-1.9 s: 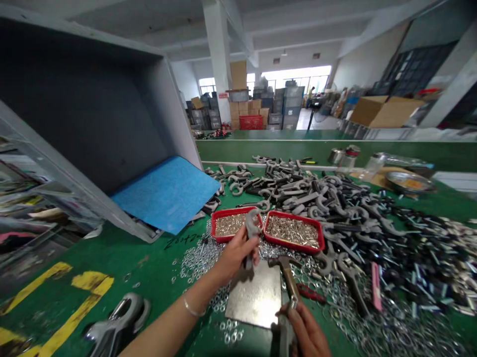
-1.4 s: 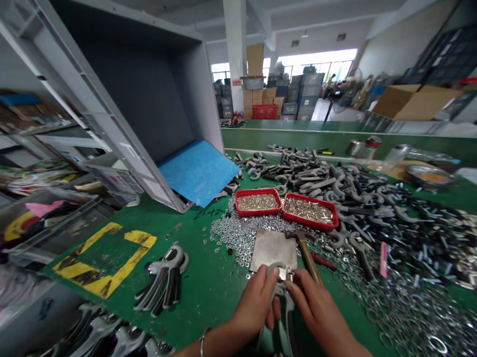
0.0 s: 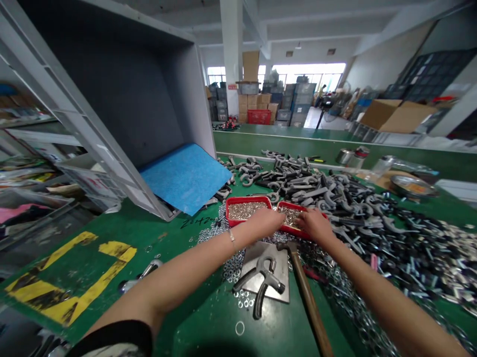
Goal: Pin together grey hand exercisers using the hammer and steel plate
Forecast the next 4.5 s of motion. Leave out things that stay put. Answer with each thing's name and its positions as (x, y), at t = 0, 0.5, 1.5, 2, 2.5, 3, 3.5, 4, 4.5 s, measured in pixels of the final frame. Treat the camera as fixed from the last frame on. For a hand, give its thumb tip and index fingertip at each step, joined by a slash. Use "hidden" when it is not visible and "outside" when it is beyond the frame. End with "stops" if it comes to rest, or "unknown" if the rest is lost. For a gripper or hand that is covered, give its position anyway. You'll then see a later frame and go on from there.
grey hooked exerciser handle: (253, 271) (253, 271) (262, 268) (262, 263) (263, 266) (265, 264) (264, 264) (262, 274) (271, 286)
grey curved exerciser handle with spring: (263, 289) (263, 289) (262, 291) (270, 284) (272, 285) (272, 285) (271, 283) (247, 261) (257, 277)
wooden-handled claw hammer: (306, 290) (306, 290) (306, 290) (306, 290) (307, 296) (315, 290) (307, 297) (308, 314) (308, 314)
red-handled awl: (313, 275) (313, 275) (313, 275) (313, 275) (313, 275) (313, 275) (313, 275) (307, 271) (308, 246)
left hand: (281, 227)/(278, 227) (288, 216)/(288, 217) (269, 267)/(264, 266) (273, 289)/(269, 267) (267, 287)/(270, 264) (266, 286)/(272, 264) (266, 286)/(259, 247) (252, 265)/(252, 257) (262, 277)/(262, 260)

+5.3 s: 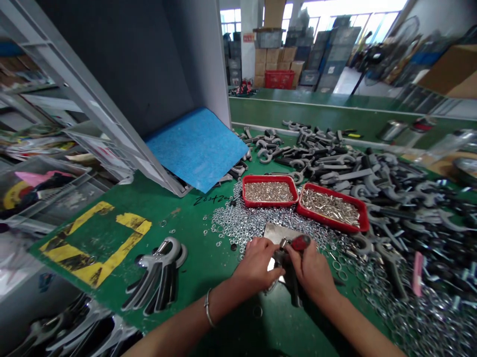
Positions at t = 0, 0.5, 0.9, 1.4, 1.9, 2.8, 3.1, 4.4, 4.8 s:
red-handled awl: (297, 244) (316, 245) (314, 250) (310, 249) (322, 248) stops
left hand: (284, 272)/(282, 252) (284, 272)/(281, 249) (285, 273)/(281, 250) (284, 269)/(280, 255) (265, 189)/(262, 188) (257, 190)/(261, 190) (250, 230)/(255, 228) (291, 256)/(287, 256) (290, 262)/(287, 259)
right hand: (289, 242)/(295, 245) (307, 244)/(309, 245) (303, 251)/(306, 249) (299, 246)/(295, 248) (316, 217)/(314, 219) (285, 193)/(285, 195) (299, 250)/(299, 257) (333, 294)/(322, 282) (345, 345)/(339, 314)

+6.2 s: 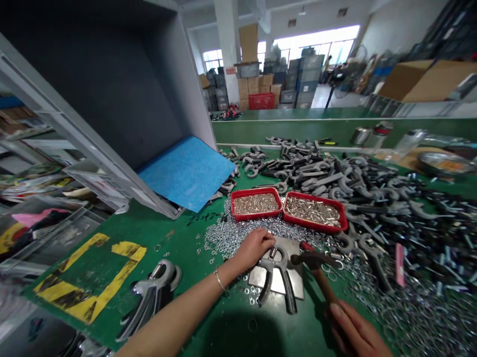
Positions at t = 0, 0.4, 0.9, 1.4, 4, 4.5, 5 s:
wooden-handled claw hammer: (327, 290) (328, 291) (329, 291) (326, 279) (342, 321) stops
left hand: (274, 241)/(276, 244) (275, 242)/(275, 246) (279, 250)/(277, 250) (276, 247)/(276, 247) (148, 303)/(159, 294) (237, 282)/(240, 283) (240, 275)/(243, 276)
right hand: (332, 309)/(326, 311) (333, 298)/(328, 316) (331, 301)/(330, 317) (328, 289)/(331, 309) unknown

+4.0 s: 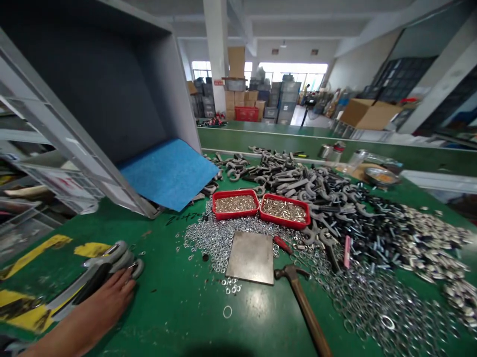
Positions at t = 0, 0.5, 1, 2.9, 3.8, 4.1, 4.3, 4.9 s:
small steel coil spring: hidden hidden (256, 271) (252, 266) (261, 274) (256, 275) (251, 280) (191, 275)
grey curved exerciser handle: hidden hidden hidden hidden (237, 279) (235, 284) (245, 315) (191, 290)
left hand: (119, 301)/(132, 294) (215, 272)/(218, 274) (219, 268)/(221, 269) (192, 203)/(195, 201) (234, 285)/(237, 262) (239, 283)/(237, 268) (250, 326)/(252, 300) (201, 274)/(200, 285)

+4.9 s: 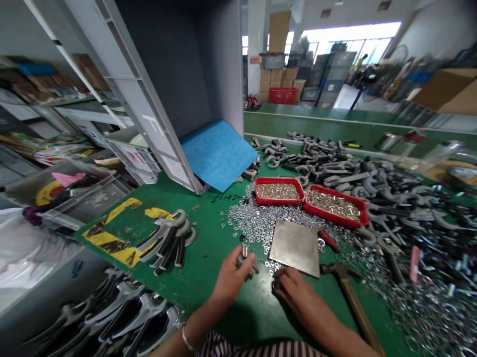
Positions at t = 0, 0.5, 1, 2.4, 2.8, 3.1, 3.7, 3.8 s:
small steel coil spring: (244, 251) (284, 252) (288, 246) (293, 244) (299, 249) (299, 256) (291, 256) (289, 252)
grey curved exerciser handle: (246, 265) (288, 273) (297, 264) (303, 267) (307, 270) (306, 271) (298, 276) (300, 275)
left hand: (255, 252)/(253, 262) (294, 257)/(288, 247) (303, 248)/(302, 253) (309, 248)/(309, 256) (311, 254)/(308, 258) (310, 260)/(307, 264) (302, 262)/(300, 268) (299, 256)/(300, 262)
right hand: (280, 287)/(277, 289) (305, 270)/(299, 270) (330, 286)/(318, 264) (325, 281)/(323, 269) (325, 271)/(316, 266) (316, 266)/(308, 286) (305, 282)/(296, 290) (307, 281)/(300, 287)

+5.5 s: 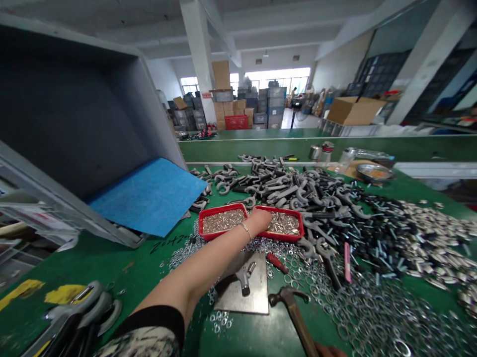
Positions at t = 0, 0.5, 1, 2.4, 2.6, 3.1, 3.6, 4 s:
wooden-handled claw hammer: hidden (300, 311) (306, 291) (313, 297) stops
small steel coil spring: (251, 268) (251, 268) (251, 268) hidden hidden (262, 280) (254, 299) (255, 309)
grey curved exerciser handle: (236, 277) (236, 277) (239, 278) hidden hidden (250, 313) (248, 351) (249, 355)
grey hooked exerciser handle: hidden hidden hidden hidden hidden (221, 234) (227, 325) (233, 330)
left hand: (275, 222)/(272, 217) (258, 233)/(262, 230) (244, 263)/(242, 268) (232, 202)/(234, 205) (249, 195)/(248, 193) (230, 226)/(234, 227) (233, 305)/(244, 309) (239, 326)/(243, 311)

